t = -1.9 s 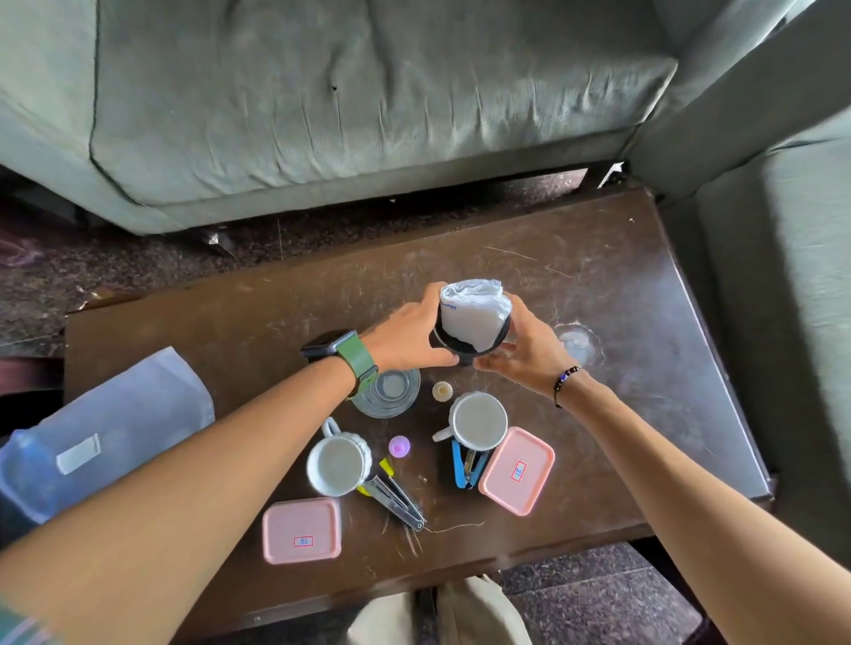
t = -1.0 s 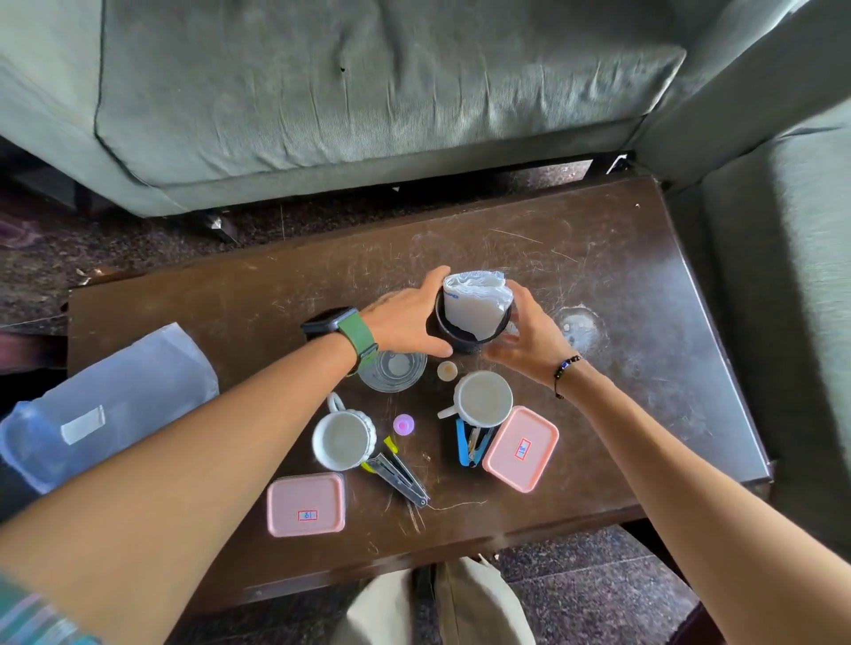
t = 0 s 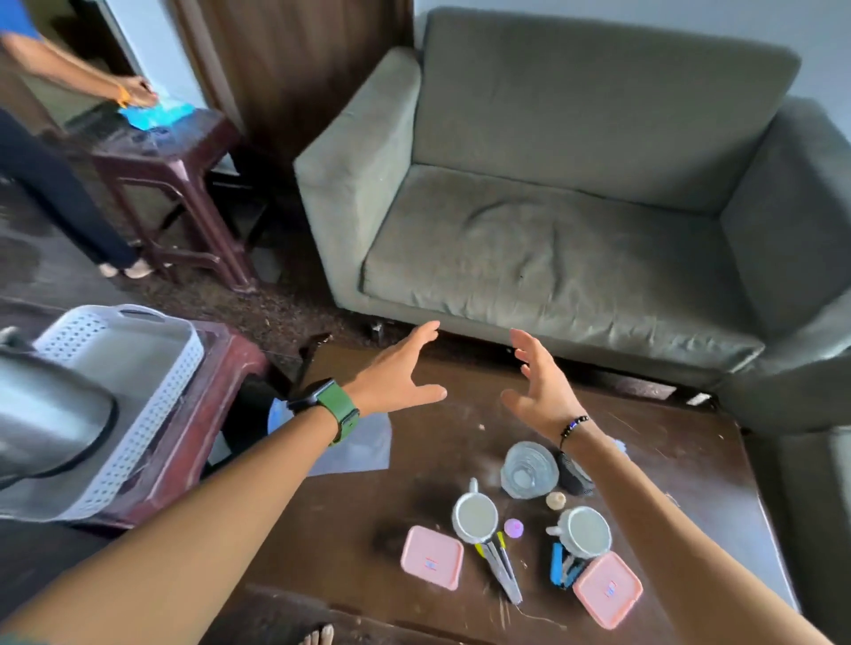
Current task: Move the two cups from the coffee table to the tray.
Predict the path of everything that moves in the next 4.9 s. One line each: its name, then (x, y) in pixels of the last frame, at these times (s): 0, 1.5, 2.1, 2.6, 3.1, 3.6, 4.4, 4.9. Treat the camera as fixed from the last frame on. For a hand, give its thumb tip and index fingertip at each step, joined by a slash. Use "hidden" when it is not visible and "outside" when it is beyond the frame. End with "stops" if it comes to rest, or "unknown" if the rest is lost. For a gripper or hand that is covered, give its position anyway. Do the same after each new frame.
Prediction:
white patterned cup: (475, 516) (475, 516) (475, 516) (481, 514) (484, 506) (426, 467) outside (41, 477)
white patterned cup: (584, 532) (584, 532) (584, 532) (578, 525) (576, 522) (572, 510) (99, 341) (91, 407)
left hand: (447, 389)/(438, 318) (365, 535)/(371, 482) (457, 551)/(463, 480) (482, 542)/(480, 475) (478, 523)/(477, 477) (427, 487)/(416, 440) outside (42, 498)/(21, 454)
right hand: (506, 396)/(511, 335) (404, 509)/(412, 465) (455, 511)/(494, 486) (550, 529)/(598, 517) (557, 531)/(577, 503) (555, 526)/(568, 485) (105, 352)/(57, 331) (100, 409)/(51, 420)

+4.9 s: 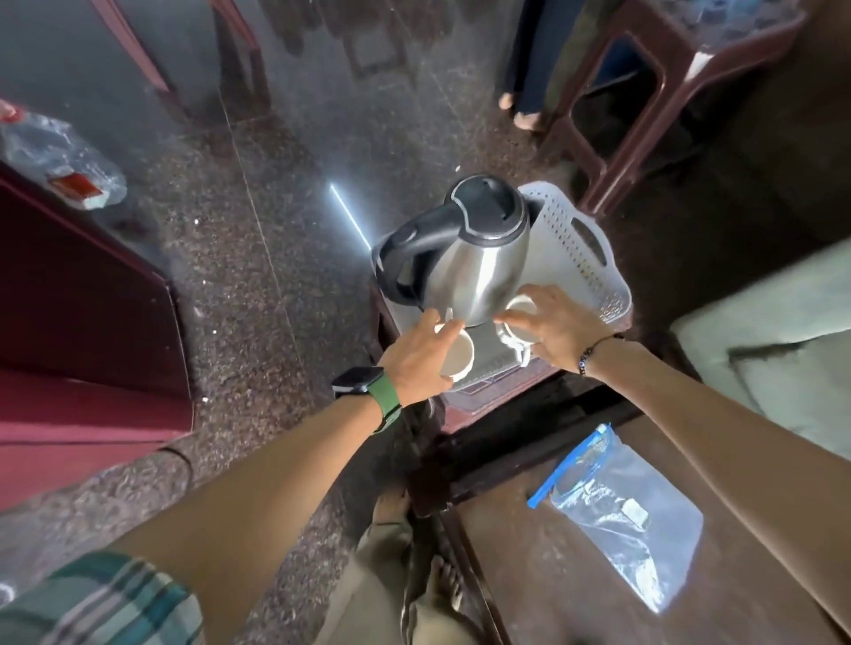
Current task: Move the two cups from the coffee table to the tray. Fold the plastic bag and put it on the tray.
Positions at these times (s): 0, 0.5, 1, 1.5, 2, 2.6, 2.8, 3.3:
white patterned cup: (520, 323) (497, 334) (496, 335) (506, 333) stops
clear plastic bag with blue zip: (625, 516) (625, 516) (625, 516) (625, 516) (625, 516) (625, 516) (629, 515) (647, 511)
left hand: (448, 376)/(458, 321) (445, 376)/(453, 329) (451, 379)/(455, 328) (455, 379)/(456, 332) (550, 376)/(531, 349) (678, 478)/(673, 477) (643, 470)/(658, 457) (652, 447)/(641, 452)
right hand: (531, 338)/(492, 309) (505, 349)/(475, 315) (497, 352)/(475, 313) (544, 344)/(509, 306) (653, 401)/(635, 348) (648, 576)/(654, 587) (615, 551)/(593, 560) (624, 551)/(633, 552)

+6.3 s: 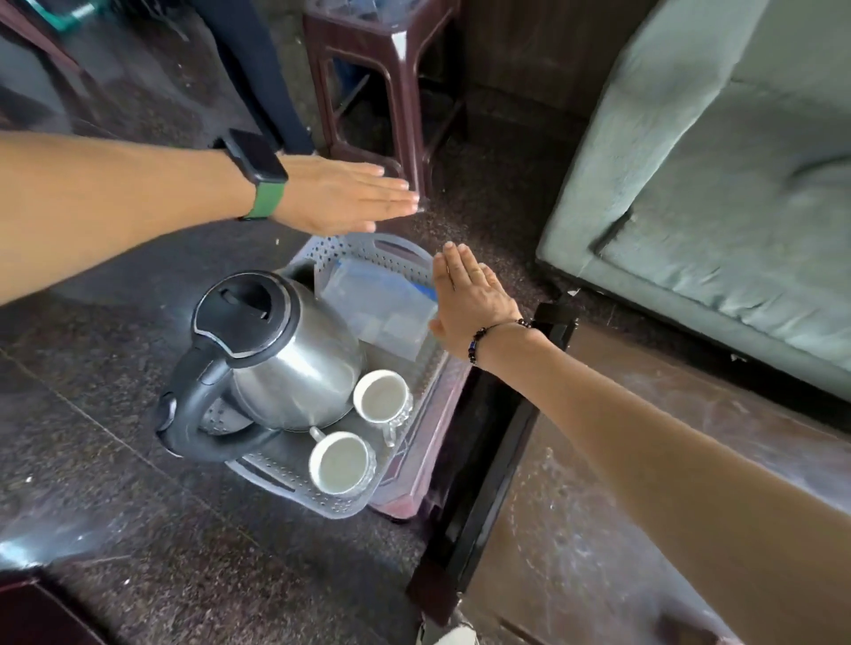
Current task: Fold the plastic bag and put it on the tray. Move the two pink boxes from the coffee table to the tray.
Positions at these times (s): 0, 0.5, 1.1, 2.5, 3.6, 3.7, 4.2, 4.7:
pink lidded box: outside outside outside outside (409, 469) (371, 454) (384, 377) (427, 332)
pink lidded box: outside outside outside outside (577, 406) (519, 385) (444, 316) (433, 267)
left hand: (376, 224)/(411, 198) (763, 421)/(767, 364) outside outside (423, 498)/(355, 447) (385, 481)/(323, 436) (394, 397)/(340, 362) (400, 340)/(409, 298)
right hand: (439, 305)/(442, 245) (821, 506)/outside outside outside (529, 435)/(590, 384) (479, 415)/(540, 363) (434, 351)/(480, 294) (434, 302)/(461, 254)

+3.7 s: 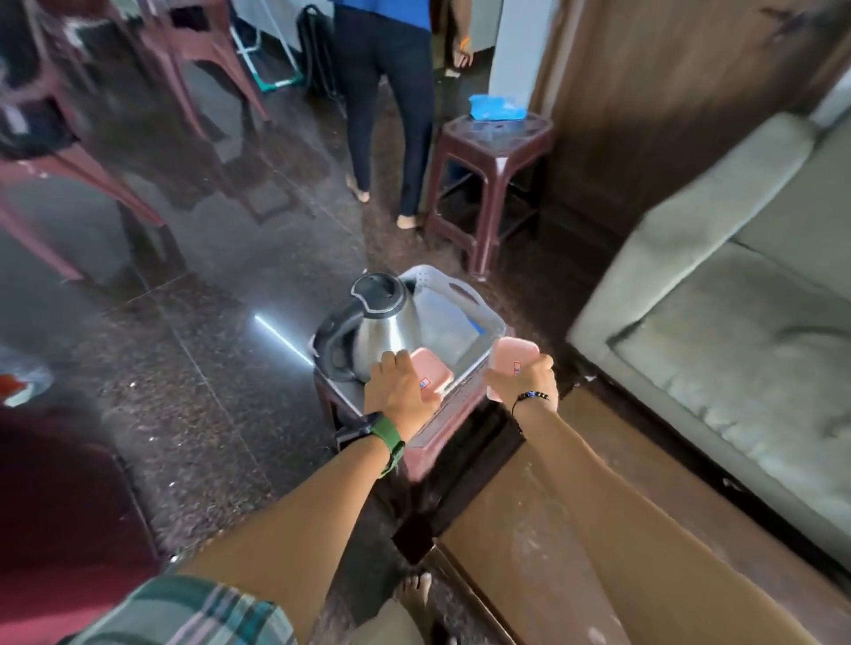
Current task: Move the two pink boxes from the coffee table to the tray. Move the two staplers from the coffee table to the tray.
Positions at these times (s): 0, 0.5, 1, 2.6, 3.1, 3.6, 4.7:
pink lidded box: (428, 371) (442, 349) (469, 343) (453, 357) stops
pink lidded box: (512, 359) (485, 328) (485, 307) hidden (471, 329) stops
left hand: (430, 388)/(404, 360) (442, 361)/(417, 334) (450, 340)/(463, 318) unknown
right hand: (487, 376)/(529, 365) (471, 347)/(507, 326) (477, 327)/(503, 305) unknown

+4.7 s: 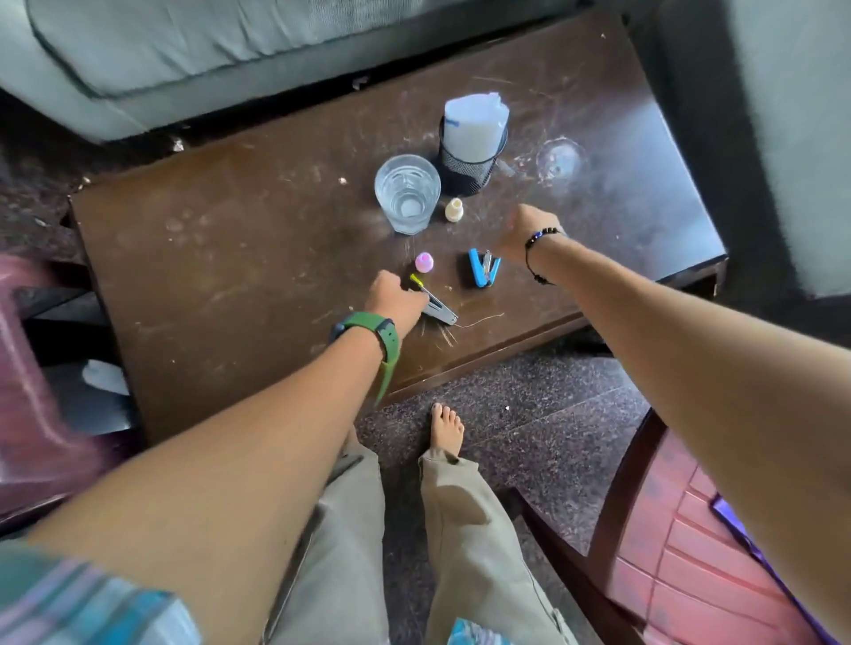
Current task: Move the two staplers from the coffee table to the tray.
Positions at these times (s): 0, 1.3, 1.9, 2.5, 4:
yellow and grey stapler: (431, 303) (249, 337) outside hidden outside
blue stapler: (484, 269) (361, 289) outside outside outside
left hand: (421, 295)/(401, 284) (297, 339)/(250, 332) outside outside outside
right hand: (501, 238)/(510, 228) (365, 292)/(375, 268) outside outside outside

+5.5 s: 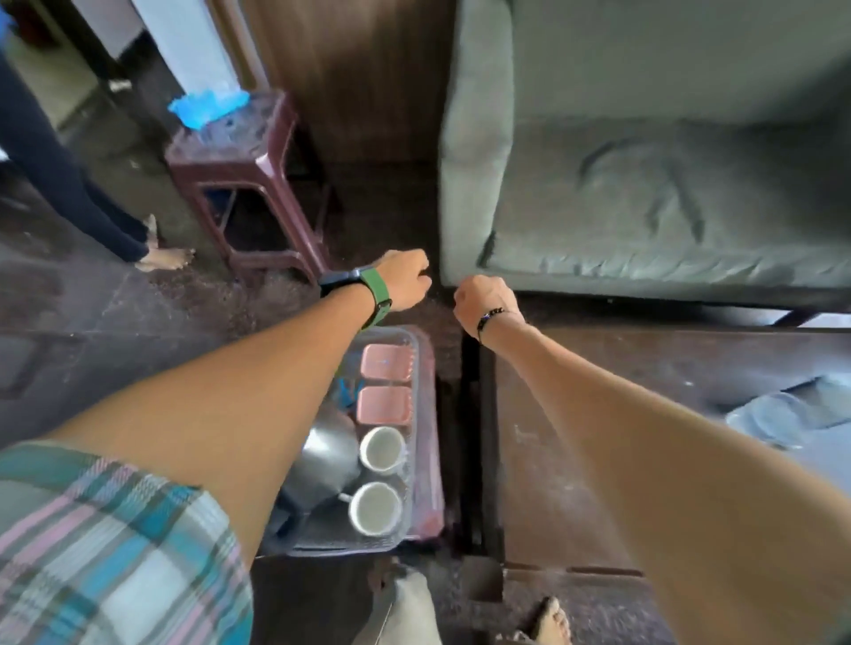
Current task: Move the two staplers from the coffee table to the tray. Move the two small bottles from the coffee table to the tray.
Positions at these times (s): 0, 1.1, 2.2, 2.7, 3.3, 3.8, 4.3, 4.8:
small purple bottle: hidden outside (775, 470) (786, 471) (751, 463) (587, 476) (428, 447) (323, 350)
small cream bottle: hidden outside (796, 442) (796, 456) (776, 441) (610, 438) (457, 399) (386, 348)
left hand: (427, 275)/(423, 264) outside (777, 478)/(752, 462) (779, 474)/(765, 464) (732, 459)/(716, 447) (563, 476)/(559, 463) (408, 448)/(403, 433) (308, 343)/(307, 341)
right hand: (466, 297)/(462, 299) outside (814, 454)/(790, 429) (814, 454)/(796, 447) (810, 444)/(777, 426) (643, 443)/(616, 427) (476, 396)/(468, 390) (394, 341)/(391, 338)

